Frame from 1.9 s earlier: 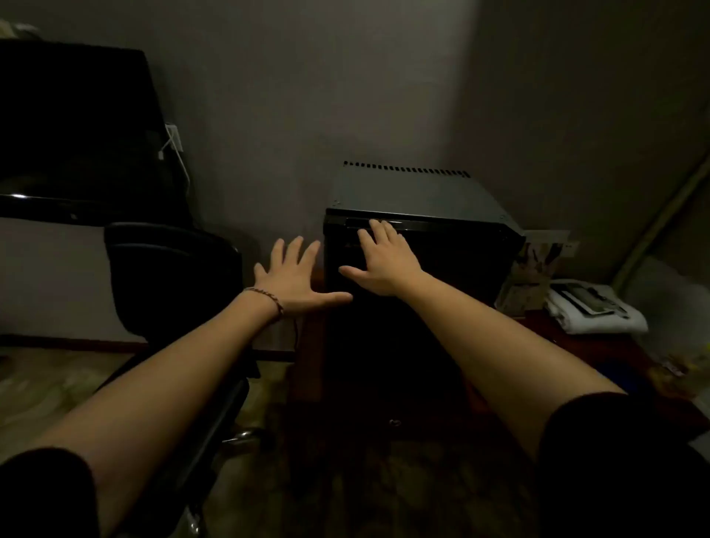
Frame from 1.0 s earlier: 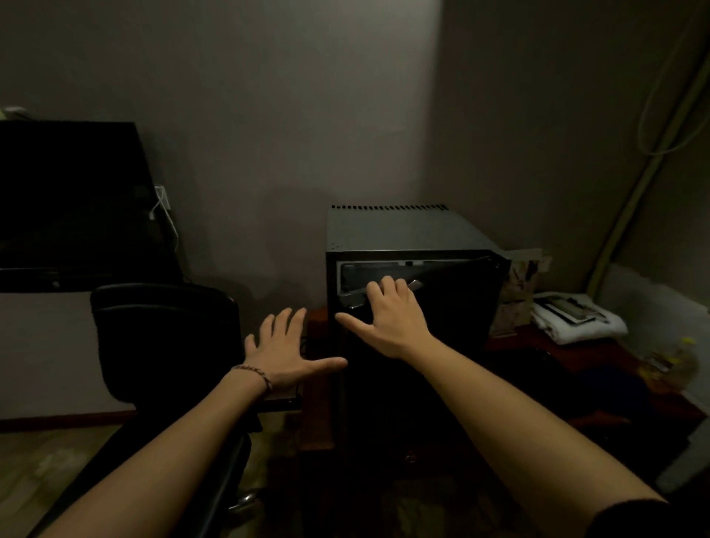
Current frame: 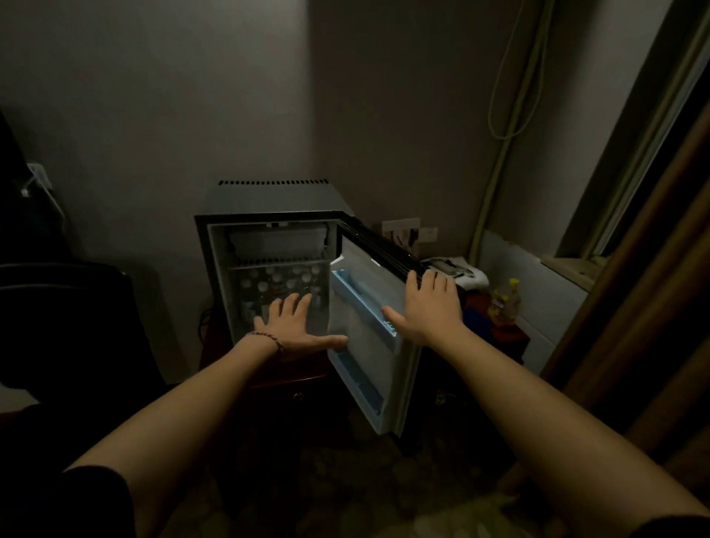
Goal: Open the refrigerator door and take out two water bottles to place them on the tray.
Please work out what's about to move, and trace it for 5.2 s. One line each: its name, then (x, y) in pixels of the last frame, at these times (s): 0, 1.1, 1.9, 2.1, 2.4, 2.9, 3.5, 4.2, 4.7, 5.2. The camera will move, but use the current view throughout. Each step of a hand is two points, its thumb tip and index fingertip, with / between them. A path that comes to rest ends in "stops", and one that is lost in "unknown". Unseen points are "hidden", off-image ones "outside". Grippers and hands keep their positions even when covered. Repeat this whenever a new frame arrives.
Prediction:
black mini fridge door: (375, 333) (399, 313) stops
clear water bottle with white cap: (273, 296) (273, 296) (265, 302) (265, 307) (262, 309) (275, 315) (313, 367) (398, 418) (489, 416) (512, 373)
clear water bottle with white cap: (297, 292) (297, 292) (288, 302) (289, 306) (283, 309) (302, 312) (345, 356) (435, 411) (525, 405) (549, 365)
left hand: (346, 339)/(306, 294) (275, 297)/(260, 288) (281, 291)/(273, 273) (272, 299)/(267, 283) (268, 297)/(262, 293) (282, 293)/(278, 289) (319, 333)/(313, 328) (412, 389)/(403, 379) (504, 379)/(490, 372) (522, 341)/(510, 337)
right hand: (383, 306)/(415, 267) (286, 297)/(296, 286) (282, 296)/(285, 275) (287, 302)/(286, 294) (278, 301)/(280, 296) (293, 295)/(297, 290) (333, 336)/(334, 327) (422, 381)/(424, 373) (510, 377)/(507, 367) (539, 340)/(536, 334)

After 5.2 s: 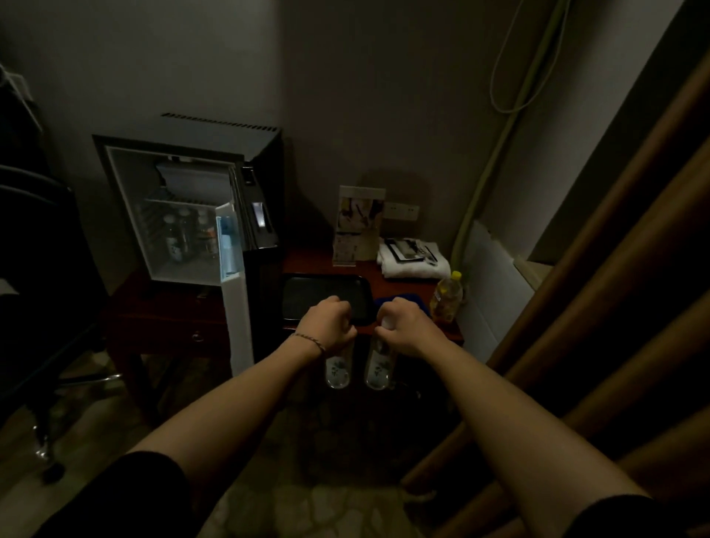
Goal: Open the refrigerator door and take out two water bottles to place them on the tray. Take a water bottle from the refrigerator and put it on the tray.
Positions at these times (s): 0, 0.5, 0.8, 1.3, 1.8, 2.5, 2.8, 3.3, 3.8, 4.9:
clear water bottle with white cap: (339, 357) (351, 302) (350, 290) (341, 269) (341, 276) (343, 269) stops
clear water bottle with white cap: (380, 358) (388, 307) (377, 286) (366, 266) (360, 274) stops
left hand: (356, 325)/(347, 318) (363, 270)/(358, 267) (359, 260)/(356, 258) (349, 247)/(344, 246) (348, 256)/(346, 252) (352, 250)/(347, 245) (357, 239)/(343, 234) (368, 255)/(351, 248) (374, 307)/(356, 293) (247, 387)/(229, 372)
right hand: (375, 328)/(379, 322) (384, 283)/(387, 278) (376, 264)/(377, 259) (364, 251)/(365, 248) (357, 255)/(359, 253) (356, 253)/(359, 250) (365, 243)/(368, 238) (380, 256)/(382, 251) (393, 314)/(400, 304) (280, 394)/(290, 368)

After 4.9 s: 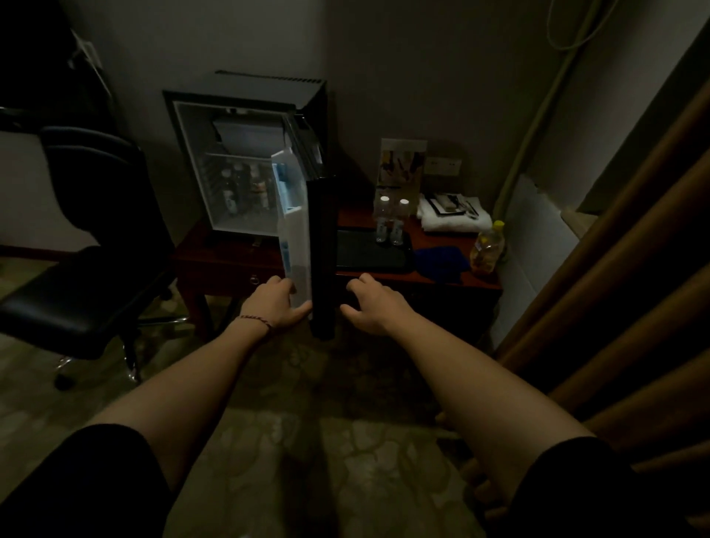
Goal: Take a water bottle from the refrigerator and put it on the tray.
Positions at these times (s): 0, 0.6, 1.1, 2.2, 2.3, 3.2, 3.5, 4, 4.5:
clear water bottle with white cap: hidden (225, 188) (225, 188) (230, 185) (232, 188) (225, 217) (213, 215) (207, 222) (203, 233)
clear water bottle with white cap: hidden hidden (248, 169) (261, 177) (261, 178) (253, 196) (239, 193) (234, 201) (230, 218)
left hand: (311, 302)/(294, 291) (218, 243)/(207, 236) (210, 201)/(202, 198) (242, 180)/(241, 164) (247, 182)/(245, 167) (226, 192)/(223, 195) (215, 187)/(210, 189) (210, 191)/(203, 191) (207, 202)/(199, 202)
right hand: (341, 304)/(347, 287) (224, 245)/(238, 240) (223, 200)/(236, 198) (251, 175)/(262, 169) (253, 175)/(264, 169) (251, 190)/(255, 187) (240, 186)/(244, 184) (233, 192)/(238, 188) (231, 206)/(239, 204)

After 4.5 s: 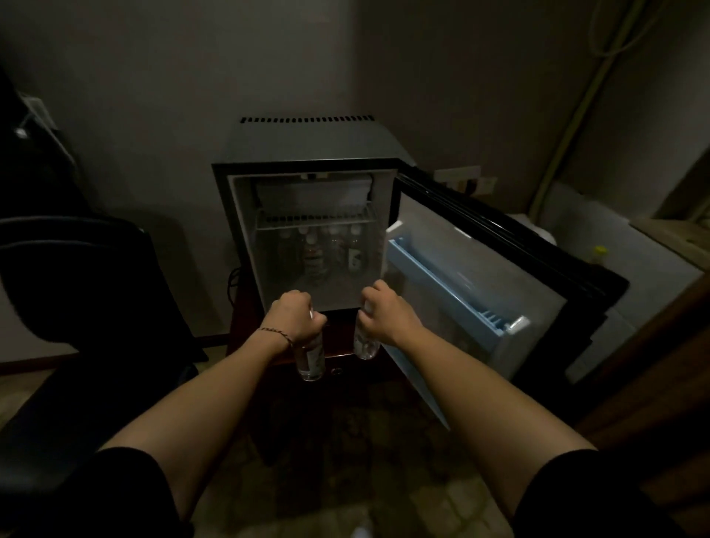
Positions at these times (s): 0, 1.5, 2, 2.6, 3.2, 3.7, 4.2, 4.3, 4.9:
clear water bottle with white cap: (309, 349) (635, 451) (596, 353) (540, 286) (486, 273) (474, 284) stops
clear water bottle with white cap: (367, 332) outside (668, 353) (586, 277) (524, 265) (498, 279) (495, 278) stops
left hand: (320, 312)/(310, 315) (676, 418)/(669, 416) (622, 319)/(613, 324) (556, 258)/(551, 261) (497, 247)/(493, 246) (484, 261)/(482, 258) (482, 259)/(478, 257) (484, 258)/(479, 256) (504, 252)/(487, 248)
right hand: (359, 312)/(366, 306) outside (676, 328)/(676, 325) (590, 256)/(589, 253) (527, 247)/(527, 245) (499, 261)/(498, 258) (497, 260)/(494, 254) (498, 261)/(496, 254) (518, 259)/(511, 247)

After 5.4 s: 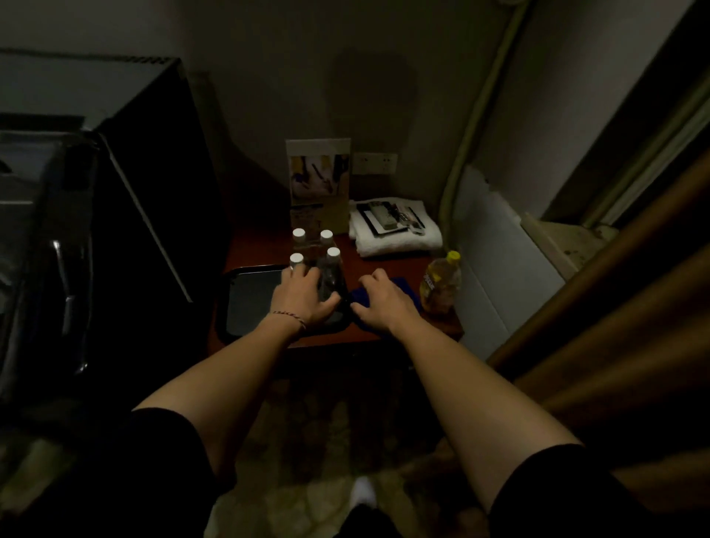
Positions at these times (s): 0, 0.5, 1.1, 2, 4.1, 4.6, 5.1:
clear water bottle with white cap: hidden hidden hidden outside outside (3, 245) outside
clear water bottle with white cap: hidden hidden (98, 241) (98, 241) (93, 243) (105, 256) (60, 285)
left hand: (341, 292)/(322, 279) (342, 415)/(323, 382) outside/(210, 530) outside (62, 223)/(66, 216) (51, 211)/(64, 216) (20, 254)/(30, 248)
right hand: (352, 303)/(361, 285) (359, 442)/(375, 408) outside/(266, 521) outside (79, 231)/(83, 214) (85, 240)/(91, 232) (32, 268)/(44, 256)

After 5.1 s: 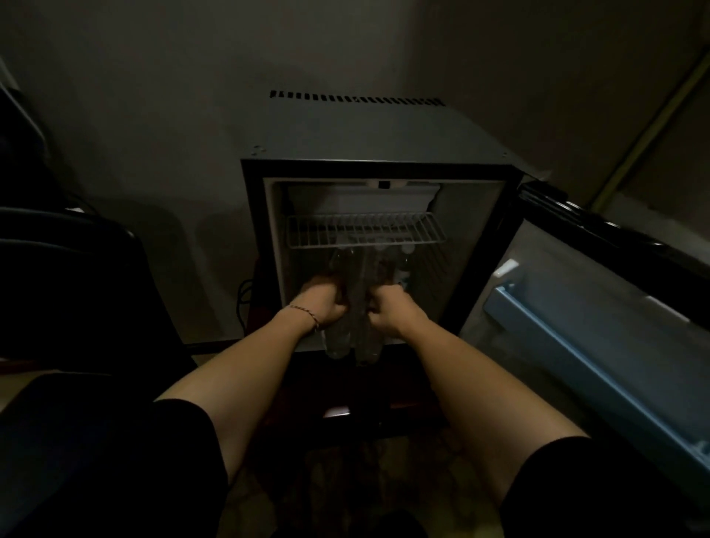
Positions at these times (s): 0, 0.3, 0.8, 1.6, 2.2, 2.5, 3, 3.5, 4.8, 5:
clear water bottle with white cap: (336, 327) (348, 360) outside outside outside outside outside outside (647, 322) (655, 322)
clear water bottle with white cap: (369, 332) (390, 346) (456, 483) outside outside outside outside (671, 348) (602, 332) (604, 330)
left hand: (351, 301)/(346, 293) (361, 322)/(353, 314) (412, 447)/(398, 438) outside outside outside outside (643, 338)/(630, 328) (591, 319)/(585, 311) (599, 313)/(584, 307)
right hand: (360, 315)/(359, 302) (386, 326)/(391, 314) (465, 453)/(459, 432) outside outside outside outside (688, 325)/(677, 318) (609, 314)/(598, 312) (611, 315)/(598, 308)

